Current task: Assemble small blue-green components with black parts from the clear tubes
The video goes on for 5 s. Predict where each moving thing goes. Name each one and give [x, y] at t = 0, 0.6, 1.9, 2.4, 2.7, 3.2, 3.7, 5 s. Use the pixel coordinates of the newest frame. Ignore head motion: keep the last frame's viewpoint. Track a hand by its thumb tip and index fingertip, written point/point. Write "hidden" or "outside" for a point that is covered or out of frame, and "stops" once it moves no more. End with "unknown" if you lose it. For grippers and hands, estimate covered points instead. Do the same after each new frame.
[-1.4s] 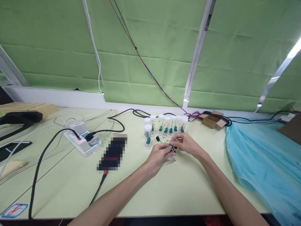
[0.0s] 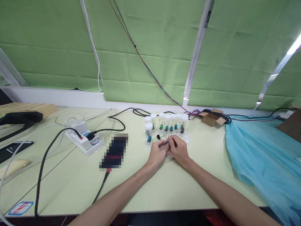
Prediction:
right hand: [170, 138]/[168, 143] [171, 139]/[168, 143] [190, 148]/[192, 156] [182, 128]/[183, 137] [183, 142]/[186, 151] [174, 153]/[176, 156] [171, 149]/[175, 154] [188, 162]/[183, 162]

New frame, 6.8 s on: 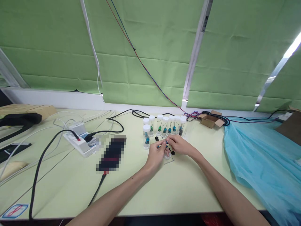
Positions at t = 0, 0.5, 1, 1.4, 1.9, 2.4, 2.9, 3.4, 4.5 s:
right hand: [166, 139]/[171, 145] [166, 139]/[171, 145] [166, 138]/[172, 144] [166, 137]/[171, 144] [166, 138]/[169, 144] [167, 136]/[170, 143] [169, 143]/[165, 140] [171, 145]/[164, 141] [169, 134]/[168, 136]

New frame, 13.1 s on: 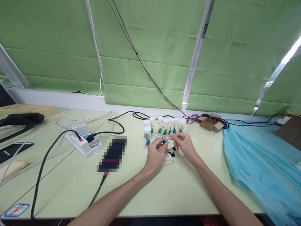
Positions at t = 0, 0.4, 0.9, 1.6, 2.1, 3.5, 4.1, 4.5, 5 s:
right hand: [171, 134]/[174, 141] [171, 135]/[176, 143] [171, 134]/[176, 142] [173, 133]/[170, 134] [173, 133]/[174, 138] [173, 133]/[171, 134] [172, 133]/[174, 139] [172, 134]/[177, 141] [174, 132]/[173, 135]

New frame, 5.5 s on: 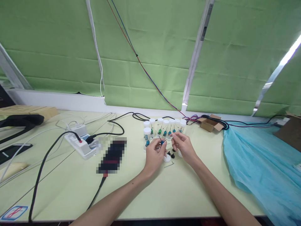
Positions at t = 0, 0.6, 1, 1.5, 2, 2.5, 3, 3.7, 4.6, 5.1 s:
right hand: [173, 134]/[171, 137] [174, 132]/[175, 141] [172, 134]/[178, 143] [172, 135]/[180, 143] [173, 136]/[179, 143] [173, 132]/[176, 141] [172, 134]/[171, 139] [172, 134]/[174, 142] [174, 133]/[172, 137] [173, 134]/[171, 138]

